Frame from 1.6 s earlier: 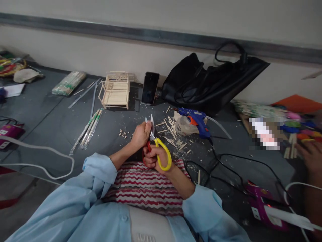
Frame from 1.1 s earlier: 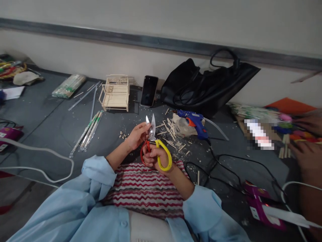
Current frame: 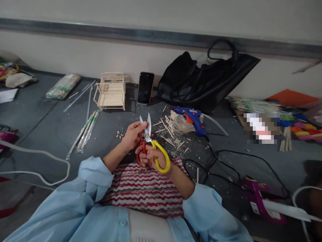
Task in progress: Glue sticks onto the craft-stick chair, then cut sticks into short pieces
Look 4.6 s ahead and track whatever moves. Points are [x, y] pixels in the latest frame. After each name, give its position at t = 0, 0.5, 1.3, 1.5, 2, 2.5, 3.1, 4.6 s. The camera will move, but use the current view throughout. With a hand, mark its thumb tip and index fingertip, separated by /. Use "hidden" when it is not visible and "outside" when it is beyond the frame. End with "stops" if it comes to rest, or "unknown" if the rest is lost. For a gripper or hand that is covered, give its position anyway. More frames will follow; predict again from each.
scissors with red and yellow handles: [149, 140] [149, 140] [155, 138] [154, 139] [153, 142] [153, 142] hidden [157, 135]
left hand: [149, 123]/[148, 127] [143, 121]/[140, 121] [147, 123]/[143, 120] [147, 124]/[142, 121] [148, 127]/[143, 122] [149, 127]/[143, 123] [145, 119]/[155, 122] [138, 122]/[140, 124]

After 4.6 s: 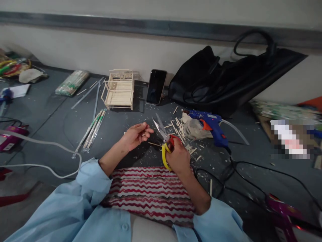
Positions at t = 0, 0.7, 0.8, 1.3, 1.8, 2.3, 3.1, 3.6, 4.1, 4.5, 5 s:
left hand: [146, 124]/[149, 127] [152, 131]/[151, 133] [153, 129]/[151, 133] [147, 127]/[149, 125] [149, 130]/[149, 127] [152, 133]/[151, 133] [153, 133]/[152, 133] [153, 133]/[152, 134] [154, 133]/[152, 134] [153, 129]/[151, 133] [152, 131]/[151, 134]

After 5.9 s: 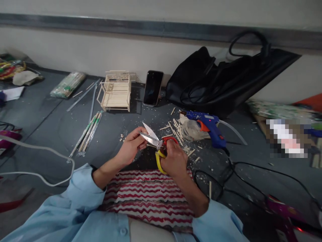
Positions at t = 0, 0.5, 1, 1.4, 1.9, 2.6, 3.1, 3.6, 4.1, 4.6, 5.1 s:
left hand: [148, 134]/[146, 138] [148, 131]/[145, 136] [147, 133]/[144, 136] [147, 131]/[146, 134] [148, 134]/[146, 137] [149, 134]/[146, 137] [149, 133]/[146, 137] [147, 133]/[145, 137] [129, 141]/[130, 141] [142, 137]/[140, 131] [143, 136]/[142, 131]

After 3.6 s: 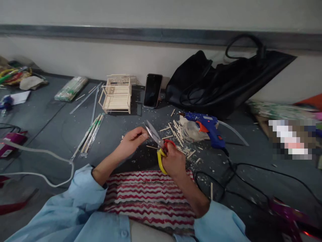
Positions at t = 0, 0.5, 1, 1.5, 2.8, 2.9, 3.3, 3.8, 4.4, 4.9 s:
left hand: [146, 133]/[145, 138] [130, 142]/[130, 142] [142, 138]/[140, 132] [143, 137]/[142, 132] [144, 131]/[144, 128] [144, 132]/[144, 129] [147, 135]/[147, 133] [147, 135]/[148, 133] [147, 138]/[147, 135] [149, 139]/[148, 136]

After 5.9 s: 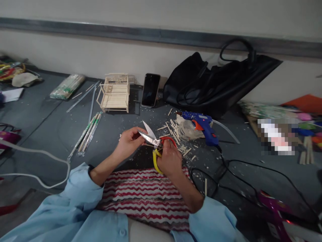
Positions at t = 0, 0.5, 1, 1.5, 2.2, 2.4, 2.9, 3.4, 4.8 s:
left hand: [146, 137]/[147, 135] [147, 137]/[147, 135] [146, 136]/[147, 135] [146, 136]/[147, 135] [145, 136]/[145, 141] [146, 137]/[149, 139] [144, 135]/[144, 140] stops

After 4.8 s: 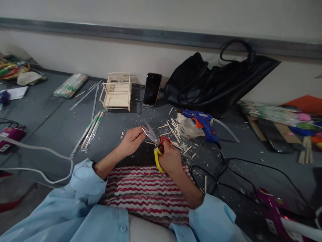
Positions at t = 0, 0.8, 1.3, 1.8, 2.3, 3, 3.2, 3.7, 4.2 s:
left hand: [147, 133]/[147, 138] [145, 127]/[147, 132] [146, 132]/[146, 137] [145, 129]/[145, 135] [146, 134]/[144, 138] [145, 129]/[146, 134] [145, 127]/[145, 130] [143, 132]/[146, 134] [143, 132]/[146, 133]

